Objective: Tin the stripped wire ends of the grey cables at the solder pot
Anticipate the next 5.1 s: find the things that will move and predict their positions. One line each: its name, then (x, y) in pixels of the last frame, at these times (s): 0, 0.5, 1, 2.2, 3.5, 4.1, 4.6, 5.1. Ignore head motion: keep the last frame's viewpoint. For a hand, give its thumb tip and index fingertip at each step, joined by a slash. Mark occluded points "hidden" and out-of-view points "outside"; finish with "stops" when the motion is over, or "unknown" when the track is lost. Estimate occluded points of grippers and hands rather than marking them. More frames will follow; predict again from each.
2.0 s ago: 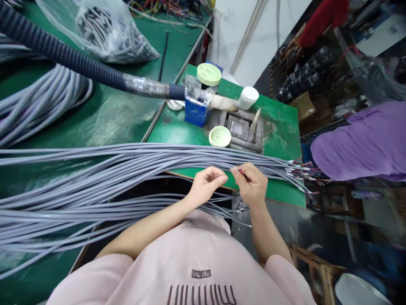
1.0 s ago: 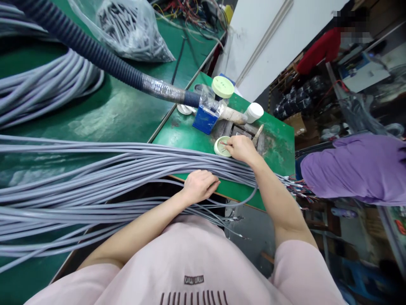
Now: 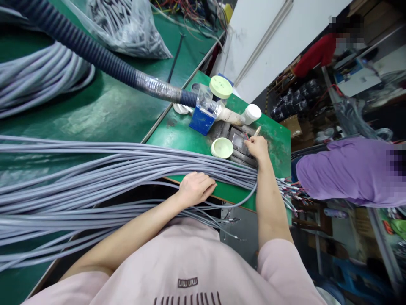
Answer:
grey cable with stripped wire ends: (252, 191) (251, 191) (251, 191) (233, 203) (232, 213) (230, 213) (228, 214) (223, 221)
left hand: (215, 184)/(213, 185) (215, 184)/(213, 185) (215, 184)/(212, 185) (228, 187)/(224, 187) (235, 208)/(235, 207) (232, 205)/(233, 203) (225, 195)/(227, 195) (224, 189)/(225, 193)
right hand: (246, 142)/(246, 147) (244, 142)/(245, 148) (245, 143)/(245, 148) (228, 186)/(229, 196) (233, 189)/(230, 196) (228, 190)/(225, 191) (235, 199)/(230, 194) (226, 208)/(217, 206)

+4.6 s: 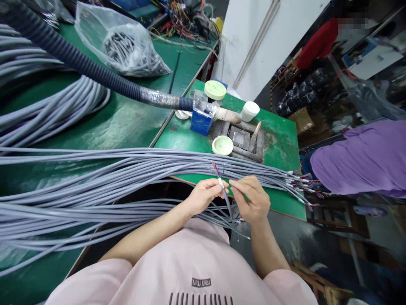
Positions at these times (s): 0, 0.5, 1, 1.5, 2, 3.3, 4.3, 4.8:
grey cable with stripped wire ends: (228, 203) (224, 210) (290, 164) (262, 152) (254, 152) (267, 146) (279, 161) (229, 204)
left hand: (223, 186)/(227, 187) (221, 180)/(225, 185) (216, 186)/(221, 182) (211, 183)/(214, 178) (211, 183)/(214, 178) (212, 182)/(214, 178) (213, 181)/(215, 179) (228, 186)/(229, 199)
right hand: (234, 189)/(227, 183) (226, 198)/(216, 196) (260, 136)/(254, 135) (234, 125)/(232, 130) (229, 127)/(228, 132) (255, 122)/(251, 124) (257, 135)/(251, 132) (232, 209)/(220, 209)

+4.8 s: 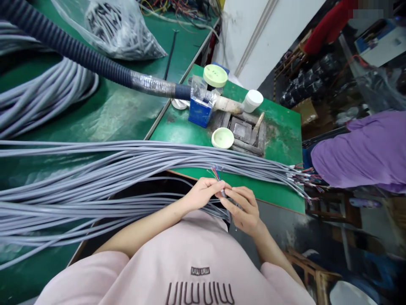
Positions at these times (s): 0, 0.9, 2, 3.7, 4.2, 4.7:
grey cable with stripped wire ends: (228, 200) (224, 207) (228, 207) (224, 206) (225, 206) (230, 202)
left hand: (228, 182)/(228, 195) (222, 179)/(216, 183) (225, 185)/(219, 186) unknown
right hand: (231, 205)/(219, 204) (225, 203)/(222, 211) (223, 190)/(222, 193) (219, 195)/(219, 198) (221, 194)/(221, 198) (226, 189)/(227, 192)

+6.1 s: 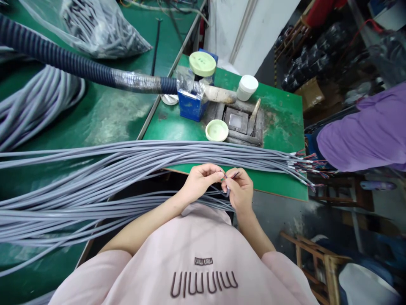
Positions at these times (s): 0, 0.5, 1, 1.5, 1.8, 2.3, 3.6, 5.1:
grey cable with stripped wire ends: (228, 191) (231, 186) (232, 184) (251, 175) (266, 163) (261, 160) (262, 185) (249, 190)
left hand: (227, 173)/(224, 175) (228, 171)/(224, 174) (226, 170)/(223, 173) (223, 168)/(225, 168) (217, 169)/(220, 168) stops
right hand: (226, 177)/(230, 178) (226, 173)/(229, 176) (229, 168)/(231, 172) (246, 136)/(248, 140) (250, 122)/(251, 124) (244, 120)/(243, 122) (255, 159)/(259, 143) (250, 176)/(256, 154)

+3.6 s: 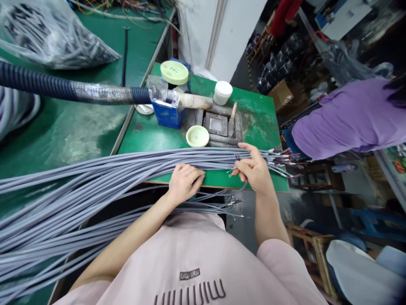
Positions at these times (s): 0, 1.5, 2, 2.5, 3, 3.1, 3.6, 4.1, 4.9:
grey cable with stripped wire ends: (244, 185) (233, 192) (237, 200) hidden hidden hidden hidden hidden hidden
grey cable with stripped wire ends: hidden hidden hidden hidden (238, 174) (247, 178) (232, 204) (226, 205) (226, 201)
left hand: (202, 176)/(205, 175) (203, 176)/(205, 175) (203, 176)/(205, 175) (211, 170)/(213, 167) (215, 178)/(216, 175) (214, 182)/(217, 177) (219, 192)/(222, 188) (219, 186)/(217, 186) (220, 191)/(220, 189)
right hand: (235, 162)/(237, 145) (232, 178)/(235, 156) (238, 186)/(241, 163) (259, 206)/(258, 198) (251, 175)/(247, 166) (274, 174)/(269, 166) (234, 200)/(225, 196) (226, 201)/(218, 197) (226, 197)/(217, 193)

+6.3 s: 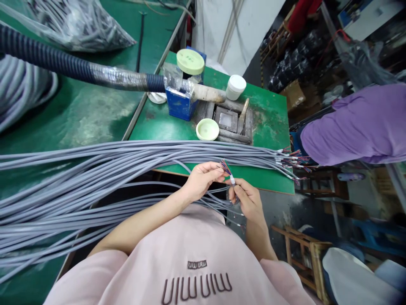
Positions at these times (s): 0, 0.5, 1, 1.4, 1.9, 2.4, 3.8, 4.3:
grey cable with stripped wire ends: (235, 188) (232, 188) (231, 186) (231, 185) (232, 177) (234, 172) (239, 158) (242, 152)
left hand: (226, 171)/(224, 171) (225, 173)/(222, 172) (225, 174)/(221, 170) (225, 171)/(221, 169) (222, 175)/(220, 172) (221, 171)/(216, 173) (200, 167)/(205, 164) (199, 167)/(206, 163)
right hand: (235, 186)/(225, 183) (232, 187)/(222, 184) (232, 186)/(222, 183) (232, 185)/(222, 182) (225, 175)/(219, 166) (224, 168)/(221, 168) (219, 117)/(220, 119) (232, 113)/(231, 116)

